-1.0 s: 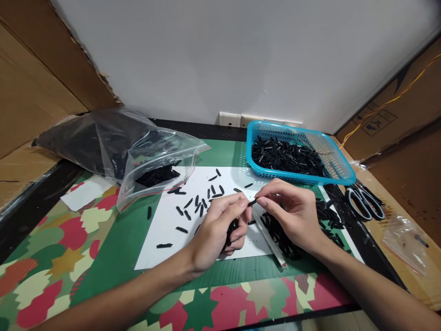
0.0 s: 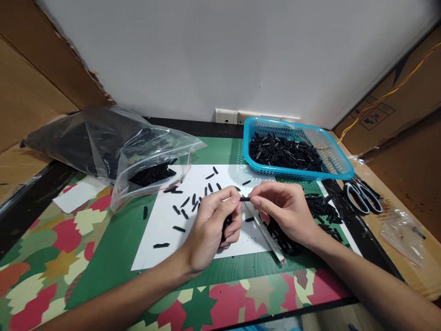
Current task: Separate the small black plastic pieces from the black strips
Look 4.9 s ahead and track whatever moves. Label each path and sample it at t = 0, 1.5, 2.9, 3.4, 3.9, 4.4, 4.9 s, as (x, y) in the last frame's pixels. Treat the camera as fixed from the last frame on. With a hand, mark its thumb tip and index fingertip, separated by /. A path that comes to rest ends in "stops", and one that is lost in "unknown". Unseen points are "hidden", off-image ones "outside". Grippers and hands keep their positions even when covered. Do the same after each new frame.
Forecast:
small black strip: (245, 199) (245, 199) (248, 203) (254, 202) hidden hidden hidden
small black strip: hidden hidden hidden hidden hidden (245, 219) (251, 197)
left hand: (240, 194)/(236, 215) (241, 194)/(237, 210) (245, 196)/(241, 215) (243, 196)/(242, 215) (236, 190)/(242, 196) (246, 196)/(246, 218) (246, 195)/(244, 216)
right hand: (250, 201)/(250, 203) (250, 204)/(246, 203) (252, 203)/(253, 210) (261, 199)/(266, 211) (234, 247)/(233, 241) (246, 221)/(247, 225) (253, 203)/(251, 197)

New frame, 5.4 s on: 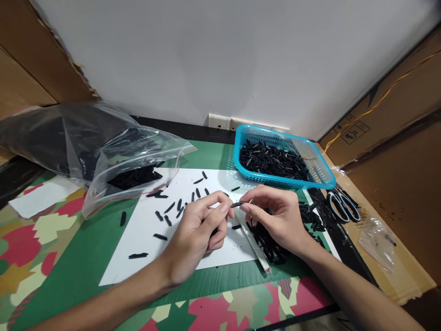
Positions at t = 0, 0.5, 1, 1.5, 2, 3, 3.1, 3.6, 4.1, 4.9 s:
handful of black strips: hidden hidden (216, 233) (216, 234) (217, 240) (218, 236) (218, 235) (217, 233) (217, 235) (219, 245)
left hand: (232, 200)/(231, 219) (233, 202)/(229, 219) (233, 203)/(225, 225) (230, 201)/(229, 225) (223, 195)/(242, 206) (236, 205)/(228, 225) (237, 204)/(228, 223) (235, 204)/(226, 229) (233, 204)/(225, 232) (232, 199)/(234, 217)
right hand: (241, 208)/(241, 205) (240, 209)/(238, 207) (242, 206)/(240, 212) (248, 201)/(247, 213) (237, 216)/(233, 212) (244, 207)/(246, 208) (244, 207)/(246, 209) (243, 207)/(244, 213) (247, 204)/(250, 216) (229, 229)/(218, 234)

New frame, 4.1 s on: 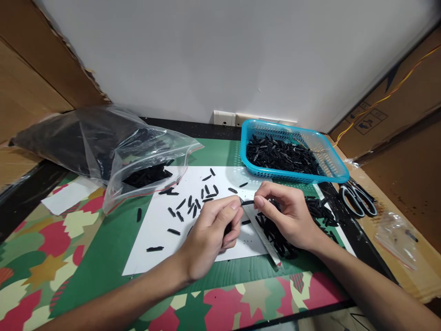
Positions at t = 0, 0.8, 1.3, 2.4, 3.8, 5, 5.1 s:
handful of black strips: (227, 229) (230, 238) (230, 238) hidden (229, 226) (224, 227) (225, 228)
left hand: (242, 199)/(234, 227) (241, 195)/(243, 212) (246, 201)/(243, 222) (249, 208)/(246, 227) (251, 212)/(244, 232) (244, 211)/(251, 221) (243, 211)/(250, 220)
right hand: (256, 199)/(259, 211) (239, 223)/(228, 228) (258, 200)/(256, 206) (258, 209)/(255, 215) (259, 212)/(259, 225) (258, 209)/(256, 213) (257, 210)/(255, 211)

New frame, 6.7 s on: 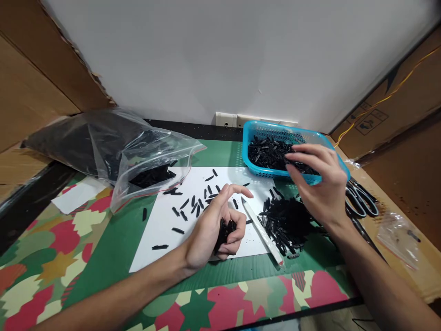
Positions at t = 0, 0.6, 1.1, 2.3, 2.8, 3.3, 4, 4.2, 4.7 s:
handful of black strips: (225, 233) (234, 237) (233, 229) (232, 229) (223, 228) (221, 221) (227, 222) (228, 223) hidden
small black strip: hidden hidden (251, 200) (261, 195) hidden hidden hidden hidden hidden
left hand: (232, 186)/(253, 201) (245, 194)/(255, 203) (249, 199)/(242, 218) (245, 197)/(246, 212) (225, 182)/(247, 203) (226, 179)/(241, 208) (245, 193)/(238, 215) (244, 194)/(239, 216) (250, 200)/(238, 220)
right hand: (290, 167)/(284, 160) (247, 220)/(249, 225) (256, 202)/(258, 196) (269, 195)/(264, 194) (244, 211)/(237, 219) (240, 217)/(238, 219) (253, 202)/(250, 196) (254, 199)/(250, 200) (251, 201)/(254, 208)

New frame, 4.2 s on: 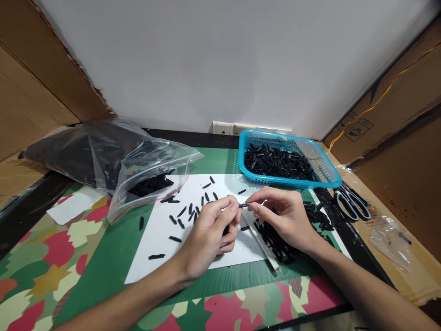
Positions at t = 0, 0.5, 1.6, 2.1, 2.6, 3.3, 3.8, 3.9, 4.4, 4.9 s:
handful of black strips: (225, 230) hidden hidden hidden (226, 224) hidden hidden hidden (217, 232) (224, 239)
left hand: (240, 201)/(236, 223) (246, 207)/(235, 227) (247, 209)/(240, 229) (244, 203)/(241, 223) (237, 197)/(233, 218) (243, 203)/(240, 226) (241, 202)/(239, 222) (240, 202)/(238, 221) (228, 192)/(237, 209) (232, 202)/(237, 185)
right hand: (250, 206)/(246, 207) (247, 208)/(250, 215) (253, 200)/(256, 217) (250, 212)/(251, 219) (248, 209)/(247, 202) (253, 213)/(255, 222) (247, 212)/(244, 211) (249, 209)/(244, 210) (279, 175)/(277, 172) (228, 232)/(234, 236)

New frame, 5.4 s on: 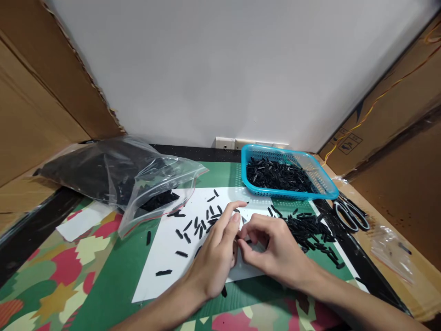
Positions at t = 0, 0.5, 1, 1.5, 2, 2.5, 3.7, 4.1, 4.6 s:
handful of black strips: (236, 243) (222, 244) (232, 248) (231, 244) (230, 240) (229, 237) (231, 246) (232, 242) (231, 239)
small black strip: hidden (247, 228) (253, 221) (253, 219) (251, 218) hidden hidden hidden hidden
small black strip: (224, 291) (224, 291) (224, 291) (224, 291) (224, 291) (224, 291) (256, 224) (251, 221) (251, 219)
left hand: (241, 212)/(247, 206) (239, 209)/(243, 223) (250, 216)/(246, 234) (251, 216)/(246, 232) (249, 213)/(243, 235) (241, 208)/(239, 231) (248, 212)/(247, 235) (250, 213)/(244, 234) (248, 211)/(244, 232)
right hand: (243, 243)/(245, 245) (250, 239)/(251, 234) (255, 226)/(256, 220) (256, 222)/(257, 220) (255, 223)/(254, 218) (272, 206)/(269, 211) (261, 228)/(261, 228) (257, 227)/(257, 224) (257, 222)/(254, 223)

